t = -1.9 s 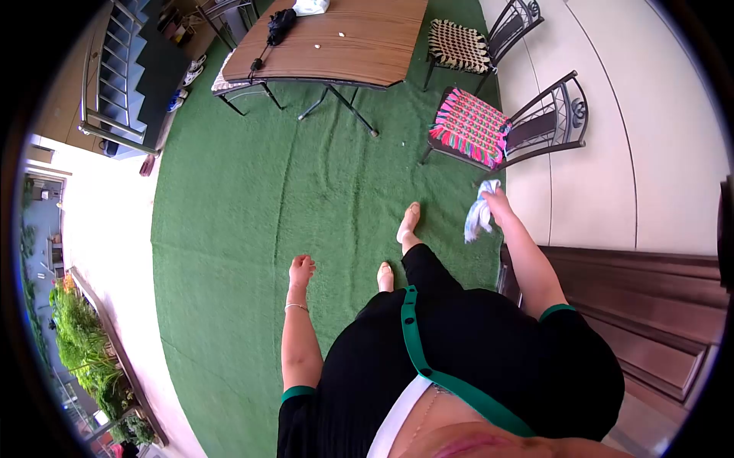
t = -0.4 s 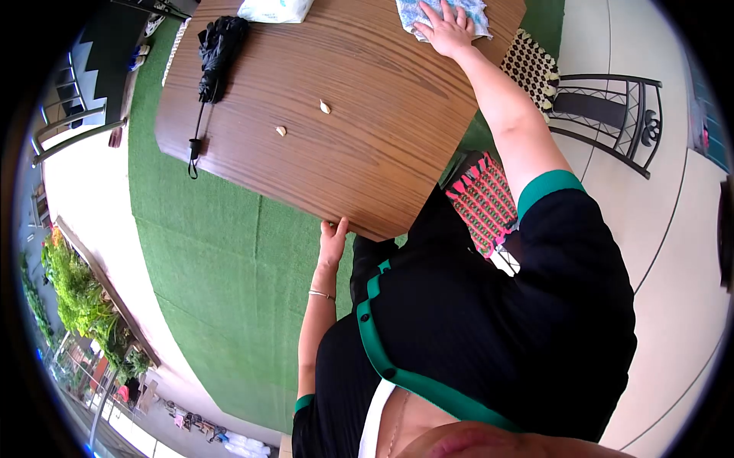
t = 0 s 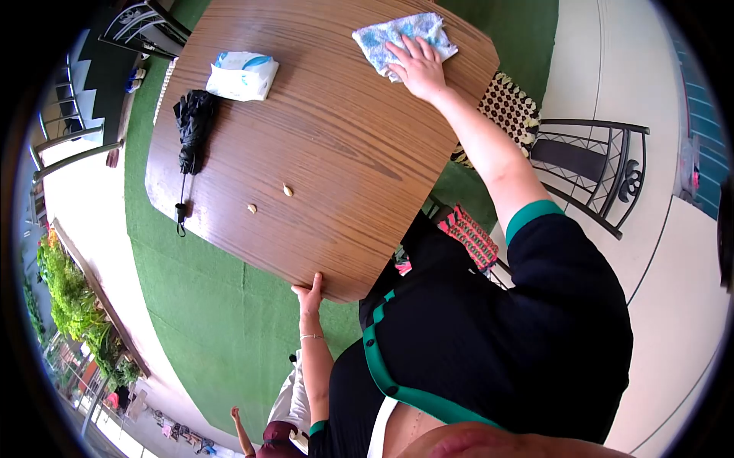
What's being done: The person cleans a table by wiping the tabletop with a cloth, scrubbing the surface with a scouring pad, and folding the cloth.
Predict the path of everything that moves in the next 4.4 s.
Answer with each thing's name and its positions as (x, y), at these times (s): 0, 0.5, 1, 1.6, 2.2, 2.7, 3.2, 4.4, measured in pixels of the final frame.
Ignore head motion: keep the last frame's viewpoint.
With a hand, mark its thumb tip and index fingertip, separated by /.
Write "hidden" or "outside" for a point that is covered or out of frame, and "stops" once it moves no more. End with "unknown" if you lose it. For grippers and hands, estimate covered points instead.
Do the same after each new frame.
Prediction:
white cloth with blue pattern: (403, 44) (406, 147) (424, 13) outside outside (362, 2) (467, 45) outside
left hand: (319, 272)/(301, 279) (319, 272)/(300, 277) (320, 273)/(318, 294) (320, 277)/(319, 291) (316, 290)/(323, 296) (335, 271)/(319, 295) (385, 175)/(357, 183) (395, 165)/(365, 174)
right hand: (388, 66)/(387, 44) (409, 185)/(394, 160) (427, 30)/(418, 6) (343, 0)/outside outside (376, 8)/outside (490, 66)/(469, 53) (349, 14)/(327, 3)

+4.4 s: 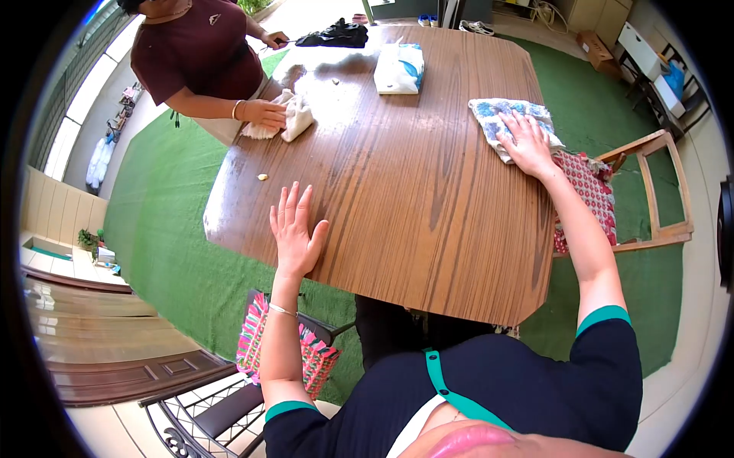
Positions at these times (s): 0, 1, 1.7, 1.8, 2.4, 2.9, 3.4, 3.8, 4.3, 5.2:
white cloth with blue pattern: (513, 126) (429, 195) (451, 132) (503, 139) (361, 177) (358, 214) (417, 269) (347, 220) (305, 154) (396, 262)
left hand: (324, 220)/(306, 187) (328, 225)/(311, 195) (319, 220)/(306, 193) (319, 220)/(310, 197) (318, 218)/(306, 189) (343, 238)/(340, 216) (411, 303)/(401, 276) (334, 235)/(324, 207) (296, 156)/(286, 141) (403, 297)/(378, 255)
right hand: (498, 137)/(502, 115) (411, 238)/(407, 210) (432, 147)/(435, 125) (484, 143)/(490, 125) (323, 226)/(321, 195) (372, 226)/(368, 201) (420, 285)/(414, 244) (345, 226)/(342, 190) (296, 153)/(295, 132) (408, 282)/(396, 246)

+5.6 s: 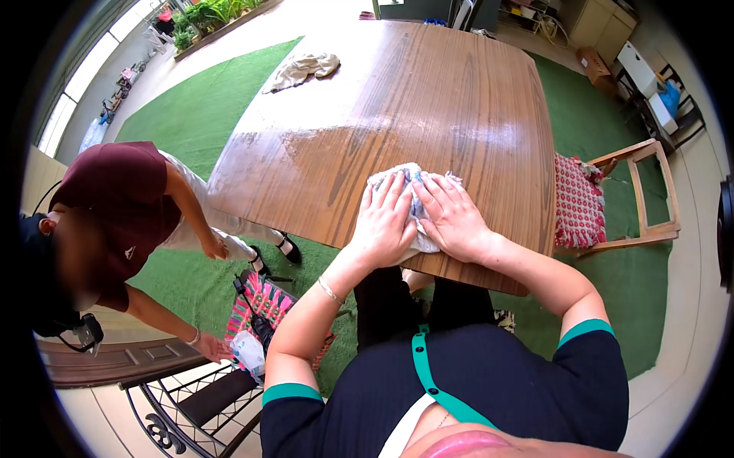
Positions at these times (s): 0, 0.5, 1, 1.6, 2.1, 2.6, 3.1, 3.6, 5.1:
white cloth with blue pattern: (413, 206) (414, 192) (416, 199) (416, 199) (416, 199) (416, 199) (421, 197) (420, 193) (397, 150)
left hand: (412, 220)/(406, 185) (413, 203)/(406, 170) (318, 203)/(303, 180) (247, 207)/(260, 196) (247, 212)/(260, 202) (243, 235)/(249, 228) (346, 192)/(331, 165) (352, 196)/(333, 175) (362, 209)/(351, 183)
right hand: (423, 221)/(417, 183) (422, 203)/(415, 168) (499, 193)/(512, 154) (546, 224)/(546, 218) (550, 224)/(552, 217) (560, 215)/(574, 203) (384, 221)/(385, 171) (379, 217)/(376, 173) (363, 161)/(372, 131)

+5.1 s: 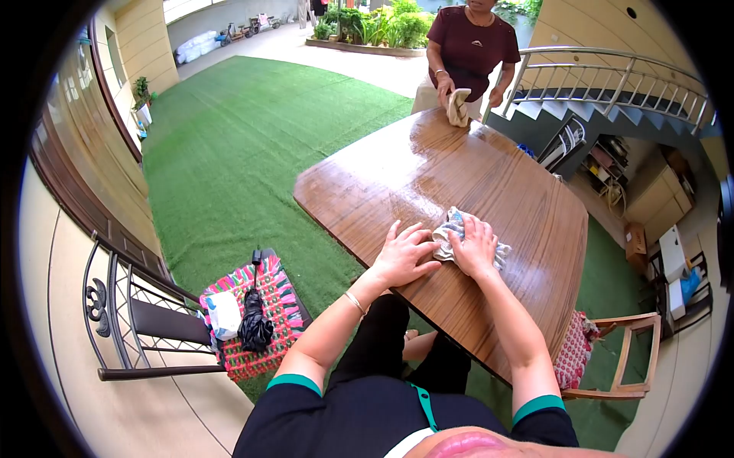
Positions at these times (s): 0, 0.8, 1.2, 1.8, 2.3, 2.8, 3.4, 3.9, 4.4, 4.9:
white cloth with blue pattern: (468, 240) (477, 268) (481, 230) (469, 263) (469, 287) (481, 236) (473, 263) (469, 282) (479, 221) (473, 250)
left hand: (437, 266)/(439, 244) (467, 273)/(473, 240) (473, 221)/(474, 197) (461, 269)/(462, 239) (452, 286)/(469, 250) (467, 230)/(474, 202) (457, 269)/(464, 240) (455, 292)/(462, 256) (466, 220)/(473, 198) (462, 252)/(465, 226)
right hand: (450, 234)/(466, 218) (466, 268)/(473, 246) (471, 220)/(474, 205) (458, 265)/(465, 247) (458, 282)/(468, 261) (470, 223)/(477, 211) (462, 263)/(470, 247) (460, 286)/(467, 263) (474, 213)/(477, 202) (467, 247)/(474, 234)

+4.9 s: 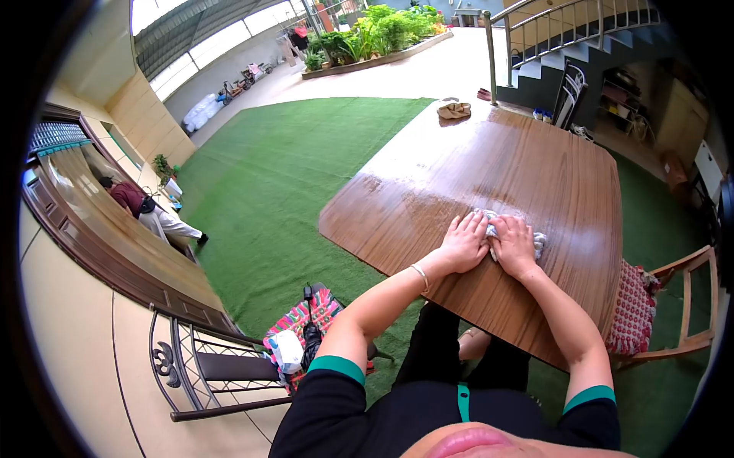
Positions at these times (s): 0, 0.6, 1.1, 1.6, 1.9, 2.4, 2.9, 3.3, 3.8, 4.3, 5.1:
white cloth with blue pattern: (503, 236) (510, 273) (513, 210) (514, 231) (513, 310) (554, 246) (554, 275) (567, 331) (598, 242) (593, 329) (608, 298)
left hand: (487, 244)/(485, 216) (486, 284)/(491, 253) (496, 204)/(498, 192) (493, 233)/(494, 211) (483, 319)/(496, 288) (536, 240)/(539, 218) (532, 273)/(540, 249) (542, 328)/(562, 299) (584, 236)/(585, 214) (575, 328)/(592, 306) (593, 295)/(605, 276)
right hand: (491, 237)/(495, 222) (493, 284)/(496, 260) (502, 207)/(504, 195) (500, 232)/(504, 219) (493, 320)/(502, 297) (542, 241)/(545, 226) (539, 273)/(546, 255) (553, 332)/(564, 309) (587, 232)/(591, 219) (584, 335)/(598, 317) (600, 297)/(608, 288)

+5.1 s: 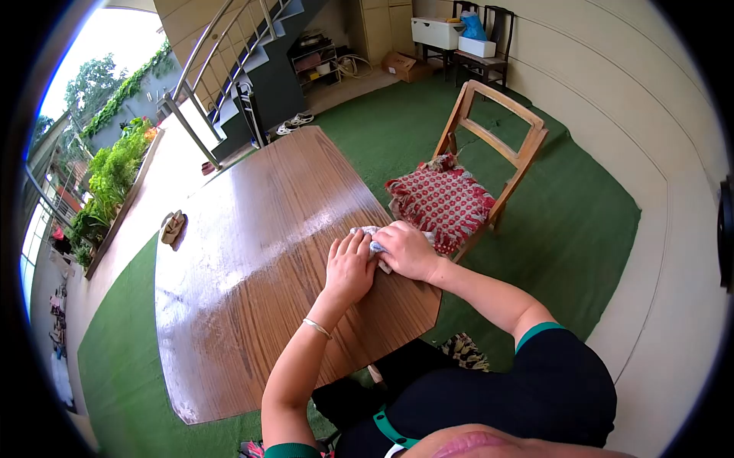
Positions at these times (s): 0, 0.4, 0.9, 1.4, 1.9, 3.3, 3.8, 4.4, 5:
white cloth with blue pattern: (390, 245) (406, 276) (360, 212) (387, 291) (366, 281) (314, 300) (285, 261) (308, 353) (255, 312)
left hand: (374, 259)/(368, 235) (390, 299)/(384, 264) (353, 221)/(341, 203) (374, 316)/(362, 285) (351, 302)/(340, 272) (295, 331)/(282, 303) (265, 276)/(255, 258) (291, 387)/(276, 362) (237, 335)/(226, 314)
right hand: (381, 254)/(380, 241) (397, 289)/(392, 268) (355, 215)/(351, 200) (381, 309)/(373, 284) (355, 294)/(347, 274) (300, 321)/(290, 303) (268, 270)/(263, 258) (294, 375)/(289, 360) (242, 326)/(237, 314)

